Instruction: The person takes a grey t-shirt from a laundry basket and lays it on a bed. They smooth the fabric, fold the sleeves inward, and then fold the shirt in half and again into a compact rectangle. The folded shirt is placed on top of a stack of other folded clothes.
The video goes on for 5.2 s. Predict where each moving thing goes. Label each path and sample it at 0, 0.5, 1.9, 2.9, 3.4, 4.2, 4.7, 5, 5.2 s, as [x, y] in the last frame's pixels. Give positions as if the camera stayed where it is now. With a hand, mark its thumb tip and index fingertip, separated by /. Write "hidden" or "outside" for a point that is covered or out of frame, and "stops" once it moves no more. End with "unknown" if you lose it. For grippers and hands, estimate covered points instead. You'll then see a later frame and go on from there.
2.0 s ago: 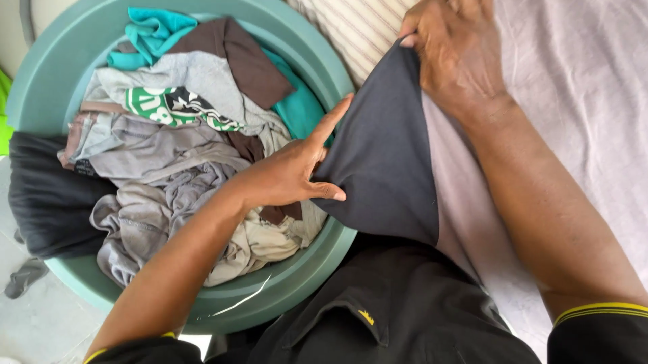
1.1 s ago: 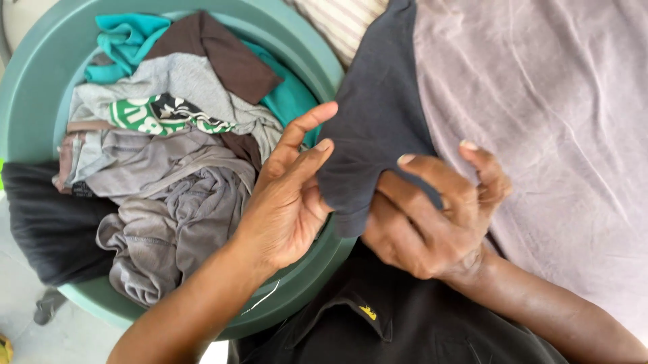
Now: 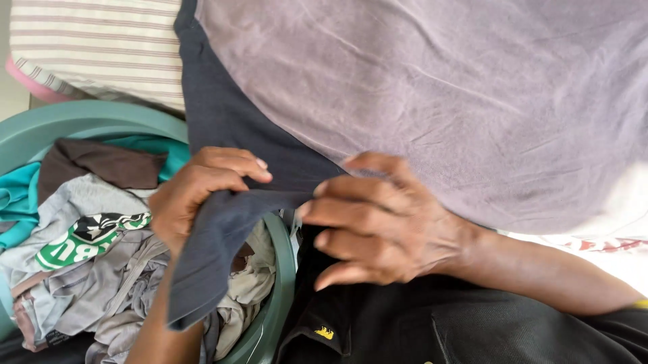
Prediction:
mauve-grey t-shirt with dark sleeves: [425, 86] [445, 66] [435, 89] [470, 17] [431, 56] [480, 51] [464, 48] [436, 50] [429, 50]
left hand: [247, 199]/[249, 190] [233, 140]/[223, 159] [177, 221]/[193, 210] [275, 19]/outside [216, 99]/[191, 24] [437, 125]/[435, 53] [453, 94]/[427, 55] [408, 84]/[399, 54] [418, 77]/[404, 25]
right hand: [311, 290]/[320, 240] [485, 210]/[497, 183] [521, 218]/[537, 204] outside [640, 174]/[639, 149] [643, 115]/outside outside/[647, 122] outside outside

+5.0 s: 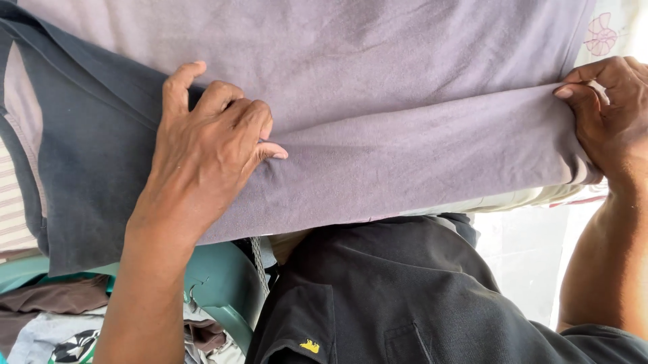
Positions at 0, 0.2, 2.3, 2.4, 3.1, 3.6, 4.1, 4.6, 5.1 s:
mauve-grey t-shirt with dark sleeves: [314, 91] [306, 94] [281, 77] [278, 87] [259, 106] [263, 108] [258, 106] [272, 62] [269, 54]
left hand: [288, 147]/[255, 136] [290, 144]/[240, 115] [231, 237]/[175, 184] [233, 224]/[181, 173] [81, 238]/[29, 226] [136, 251]/[74, 237] [122, 257]/[95, 260] [249, 182]/[128, 120] [259, 205]/[134, 121]
right hand: [566, 78]/[569, 87] [562, 80]/[564, 83] [99, 74]/[139, 74] [43, 128]/[9, 126] [181, 218]/[180, 226] [183, 229]/[195, 227] [183, 236]/[193, 236] [245, 176]/[201, 140] [242, 130]/[224, 142]

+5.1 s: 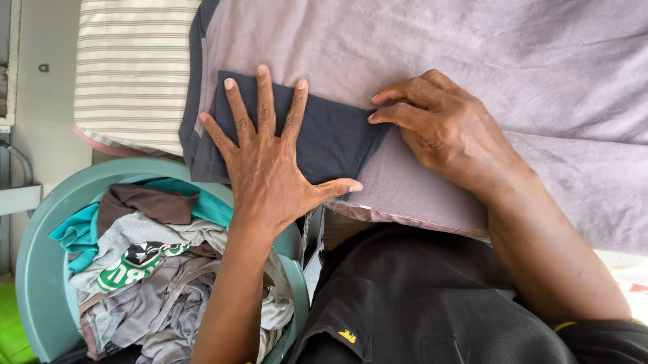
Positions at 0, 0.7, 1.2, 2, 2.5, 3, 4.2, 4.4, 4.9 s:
mauve-grey t-shirt with dark sleeves: [446, 56] [473, 88] [541, 102] [520, 94] [535, 96] [545, 101] [538, 87] [541, 93] [610, 92]
left hand: [362, 186]/[301, 80] [365, 173]/[329, 79] [361, 176]/[339, 91] [589, 262]/outside outside outside outside outside outside
right hand: [393, 113]/[374, 119] outside outside outside outside outside outside outside outside

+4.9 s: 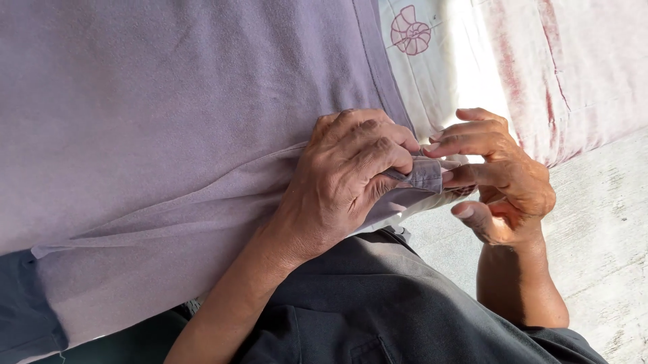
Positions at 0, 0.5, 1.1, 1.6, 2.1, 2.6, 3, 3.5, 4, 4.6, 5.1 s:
mauve-grey t-shirt with dark sleeves: [167, 147] [178, 137] [176, 141] [173, 144] [162, 147] [168, 149] [132, 130] [113, 175] [91, 186] [54, 191] [6, 171]
left hand: [409, 165]/[401, 176] [407, 166]/[414, 167] [417, 151]/[415, 143] [391, 124]/[390, 106] [426, 154]/[401, 101] [419, 212]/[400, 91] [339, 238]/[264, 130] [94, 245]/[57, 258] [219, 246]/[189, 257] [197, 281]/[126, 273] [188, 295]/[61, 287]
right hand: [459, 209]/[450, 183] [441, 161]/[448, 131] [451, 147]/[487, 145] [430, 146]/[443, 75] [437, 78]/[442, 84] [414, 90]/[424, 63] [400, 113]/[405, 69] [372, 121]/[382, 118] [220, 207]/[204, 172] [114, 245]/[112, 209] [69, 225]/[71, 220]

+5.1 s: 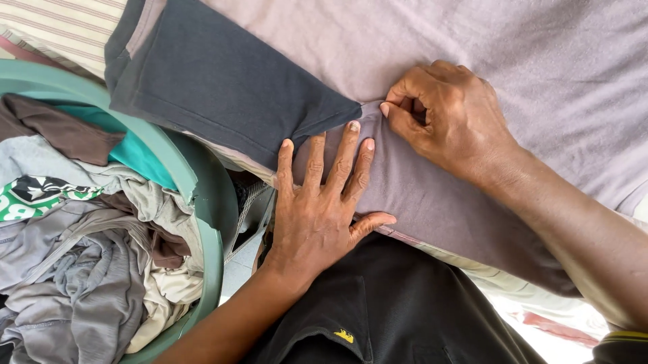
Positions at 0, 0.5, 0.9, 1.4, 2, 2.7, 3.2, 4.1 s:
mauve-grey t-shirt with dark sleeves: [446, 51] [403, 39] [395, 43] [392, 50] [413, 47] [472, 44] [481, 38] [462, 33]
left hand: [401, 219]/[370, 140] [161, 21]/outside [148, 28]/[197, 8] unknown
right hand: [387, 104]/[396, 103] [329, 100]/[302, 94] [296, 112]/[260, 124] [270, 37]/[295, 32] outside/[321, 21] outside [354, 4]/outside [400, 117]/[406, 119]

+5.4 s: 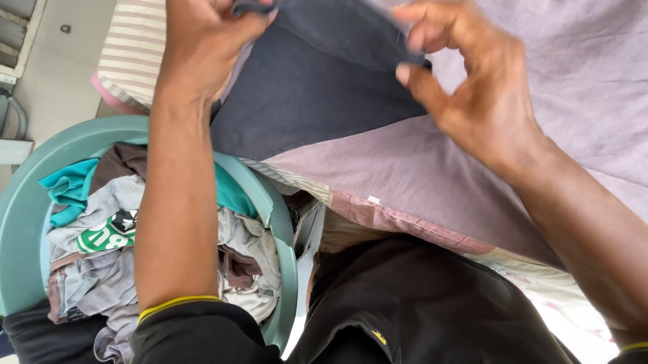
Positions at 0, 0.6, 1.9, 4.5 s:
mauve-grey t-shirt with dark sleeves: [537, 76] [445, 94] [468, 117] [461, 130]
left hand: [273, 28]/[257, 22] [226, 148]/[243, 117] [354, 150]/[323, 107] unknown
right hand: [397, 73]/[407, 48] [350, 141]/[331, 155] [601, 218]/[631, 203] outside

